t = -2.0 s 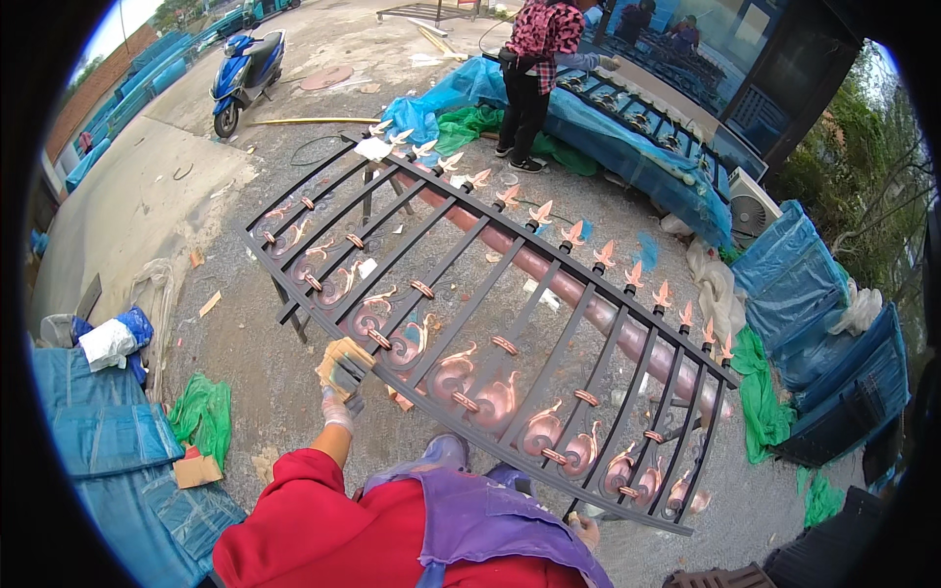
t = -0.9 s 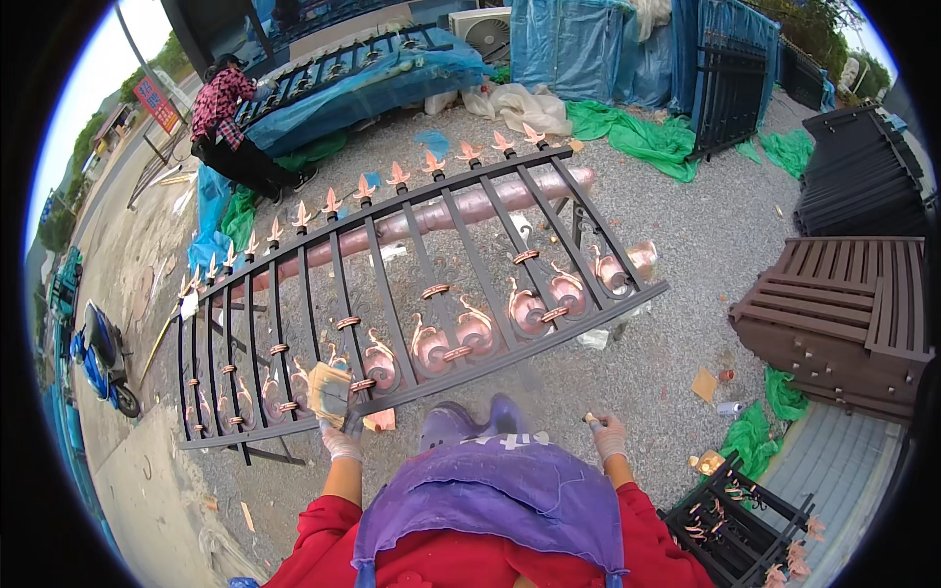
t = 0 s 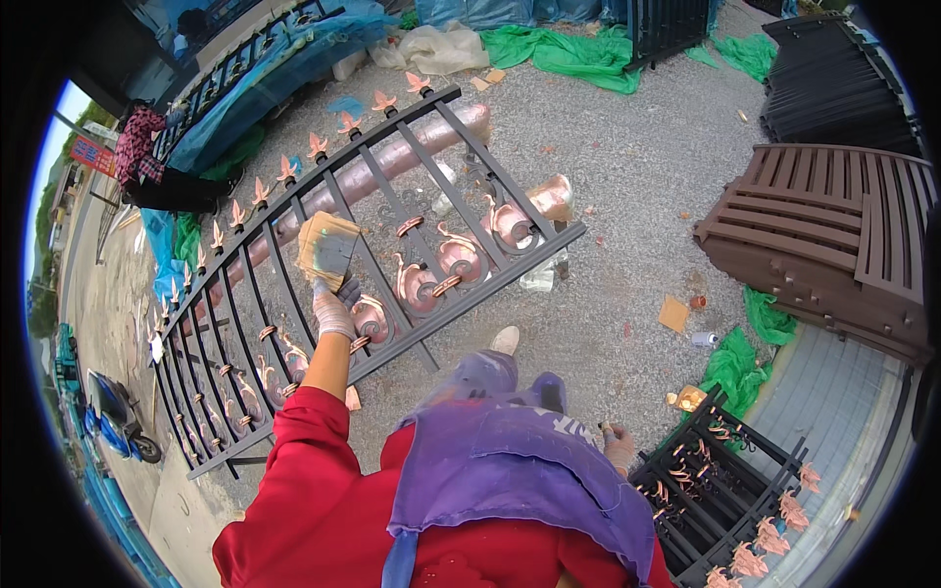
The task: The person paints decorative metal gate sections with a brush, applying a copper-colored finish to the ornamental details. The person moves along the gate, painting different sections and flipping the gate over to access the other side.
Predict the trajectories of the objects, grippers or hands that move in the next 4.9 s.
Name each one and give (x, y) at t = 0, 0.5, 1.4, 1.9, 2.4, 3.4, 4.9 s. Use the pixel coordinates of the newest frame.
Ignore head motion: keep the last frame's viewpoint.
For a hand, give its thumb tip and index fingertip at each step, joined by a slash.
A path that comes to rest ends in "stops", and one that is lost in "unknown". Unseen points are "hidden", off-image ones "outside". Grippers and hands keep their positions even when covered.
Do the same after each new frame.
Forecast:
cardboard piece with black paint: (326, 250) (561, 205) (653, 158) (596, 130) (545, 162) hidden hidden
small paintbrush: (604, 429) (650, 411) (676, 161) (623, 151) (616, 125) (592, 114) (447, 205)
left hand: (324, 275)/(342, 270) (544, 216)/(556, 223) (658, 168)/(656, 169) (593, 149)/(587, 151) (556, 165)/(550, 172) (555, 256)/(551, 262) (521, 309)/(530, 299)
right hand: (608, 428)/(613, 429) (652, 410)/(655, 412) (683, 168)/(682, 162) (631, 152)/(630, 148) (620, 126)/(617, 124) (593, 114)/(590, 112) (448, 201)/(442, 203)

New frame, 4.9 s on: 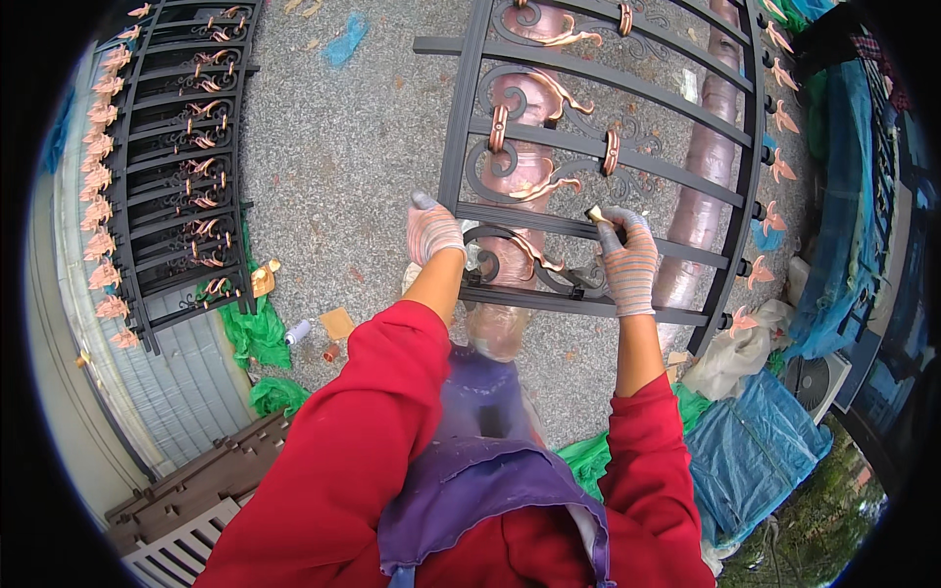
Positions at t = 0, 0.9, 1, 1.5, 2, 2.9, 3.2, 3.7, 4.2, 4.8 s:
small paintbrush: (598, 219) (570, 167) (565, 166) (570, 166) (563, 172) (587, 113) (595, 113) (570, 169) (587, 197) (542, 287)
right hand: (602, 225)/(605, 216) (579, 168)/(578, 160) (576, 170)/(575, 162) (584, 167)/(582, 162) (577, 172)/(579, 168) (595, 119)/(596, 113) (604, 124)/(605, 118) (582, 172)/(583, 166) (598, 206)/(599, 197) (548, 296)/(551, 287)

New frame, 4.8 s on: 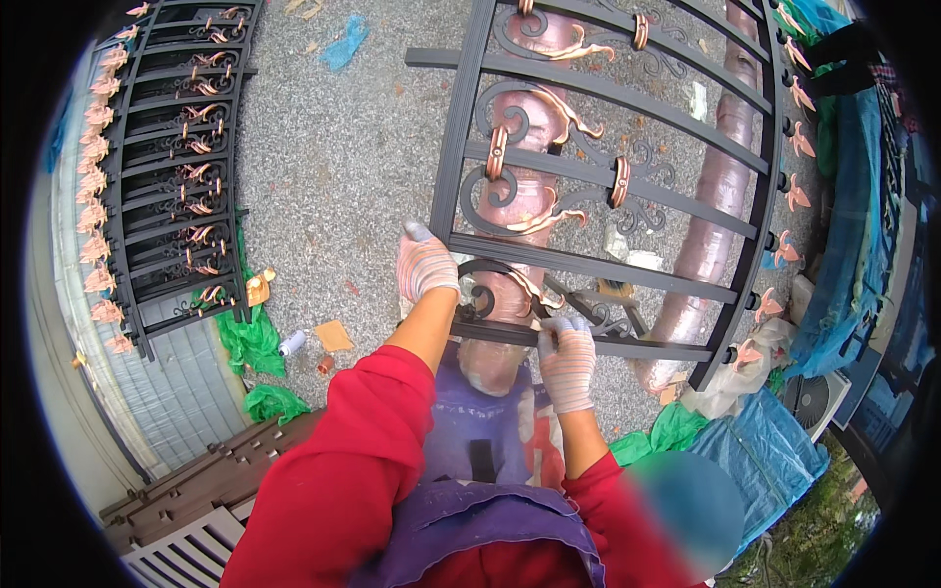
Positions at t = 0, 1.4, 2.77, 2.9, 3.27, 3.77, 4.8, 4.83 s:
small paintbrush: (541, 325) (519, 427) (563, 410) (569, 416) (530, 388) (494, 358) hidden hidden
left hand: (408, 220)/(417, 240) (287, 281)/(289, 283) (290, 329)/(304, 329) (300, 336)/(314, 334) (298, 351)/(311, 351) (276, 364)/(291, 362) (175, 270)/(197, 230) (177, 244)/(201, 209)
right hand: (547, 333)/(551, 324) (525, 424)/(529, 419) (561, 406)/(565, 405) (566, 409)/(571, 413) (528, 381)/(532, 378) (524, 374)/(528, 363) (180, 301)/(178, 267) (180, 285)/(181, 257)

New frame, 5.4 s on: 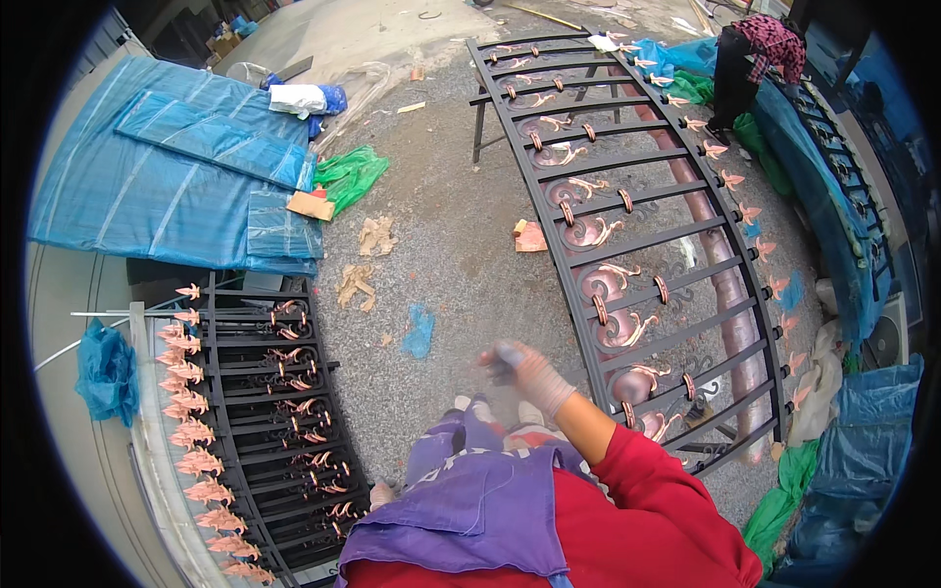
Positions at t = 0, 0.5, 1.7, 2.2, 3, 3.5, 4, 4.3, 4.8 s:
black metal gate panel with spear finials: (632, 201) (632, 201) (632, 201) (632, 201) (618, 198) (633, 196) (634, 178) (640, 177) (680, 133)
left hand: (381, 470)/(391, 473) (367, 298)/(378, 311) (462, 163)/(461, 170) (452, 175)/(451, 184) (470, 170)/(466, 186) (482, 151)/(485, 165) (625, 114)/(620, 107) (632, 120)/(626, 132) (668, 58)/(660, 76)
right hand: (499, 345)/(487, 356) (518, 247)/(503, 254) (596, 215)/(580, 216) (654, 205)/(641, 208) (665, 214)/(668, 225) (663, 214)/(664, 221) (668, 201)/(667, 210) (665, 194)/(667, 204) (733, 158)/(736, 164)

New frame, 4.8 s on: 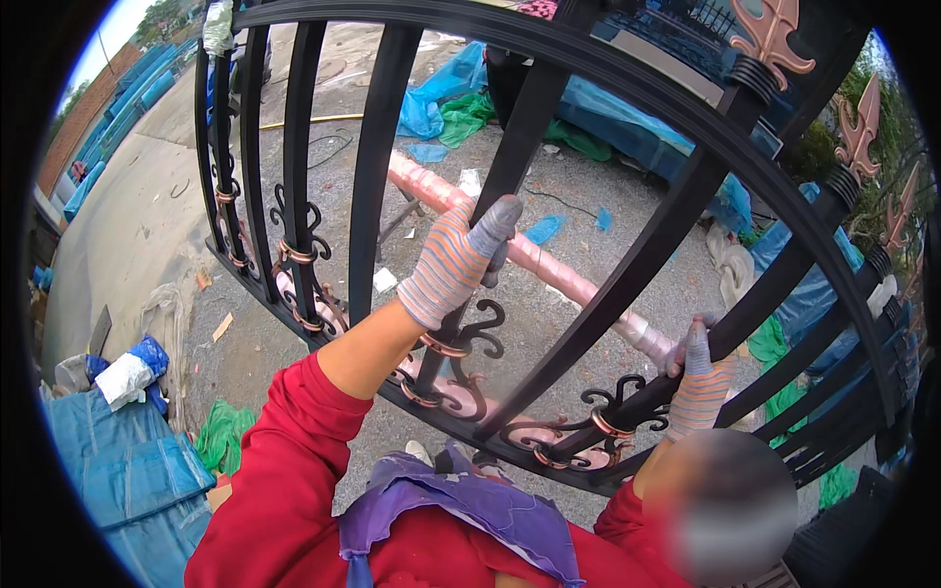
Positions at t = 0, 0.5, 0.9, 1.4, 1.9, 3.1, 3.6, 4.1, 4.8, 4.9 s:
black metal gate panel with spear finials: (588, 323) (679, 194) (606, 240) (537, 288) (513, 319) (491, 352) (487, 353) (527, 342) stops
left hand: (508, 201)/(499, 233) outside (522, 85)/(585, 115) (423, 281)/(489, 295) (399, 338)/(457, 346) (438, 509)/(438, 511) (429, 494)/(425, 499) (422, 534)/(421, 530) (388, 542)/(393, 542) (393, 541)/(398, 540)
right hand: (696, 322)/(696, 315) (793, 212)/(799, 207) (736, 289)/(737, 274) (662, 387)/(674, 382) (580, 486)/(594, 465) (492, 504)/(488, 504) (480, 500)/(480, 500) (489, 522)/(490, 519) (410, 522)/(411, 518) (408, 511)/(409, 508)

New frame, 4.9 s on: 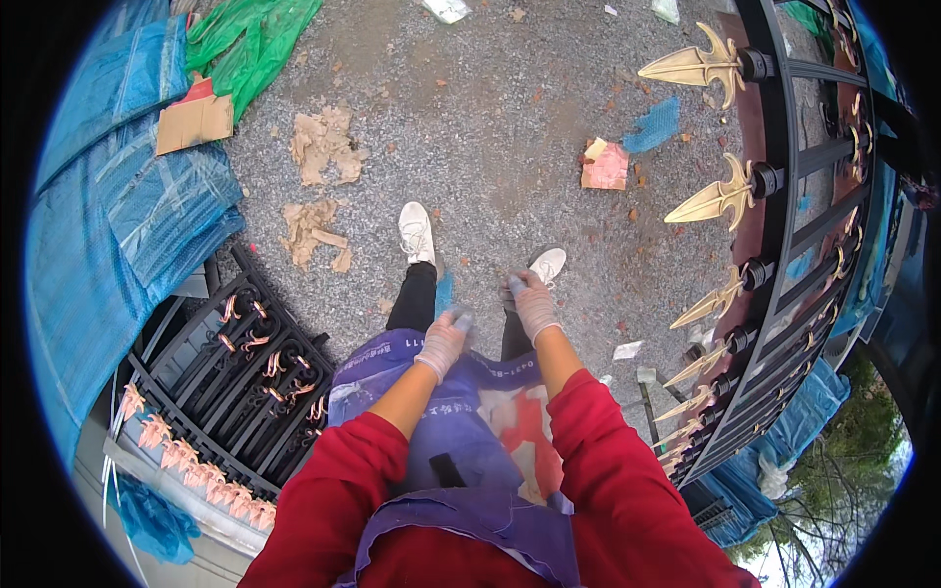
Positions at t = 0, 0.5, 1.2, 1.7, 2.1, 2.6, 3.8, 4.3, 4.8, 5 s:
cardboard palette with copper paint: (606, 166) (606, 166) (608, 164) (522, 179) (521, 290) (607, 508) (680, 542) (704, 563) (696, 568) (694, 560)
yellow sponge with copper tip: (595, 150) (595, 150) (595, 150) (493, 178) (457, 319) (520, 491) outside outside (679, 569) (673, 564)
left hand: (468, 317)/(470, 314) (511, 307)/(514, 303) (515, 303)/(517, 297) (426, 269)/(428, 265) (373, 213)/(429, 212) (545, 427)/(547, 395) (688, 526)/(689, 515) (710, 537)/(707, 528) (694, 548)/(696, 539) (690, 546)/(693, 538)
right hand: (511, 280)/(510, 274) (582, 206)/(579, 207) (597, 186)/(595, 186) (527, 233)/(531, 228) (555, 356)/(558, 344) (607, 471)/(608, 458) (650, 585)/(659, 573) (664, 576)/(668, 568) (669, 553)/(667, 552) (667, 550)/(668, 549)

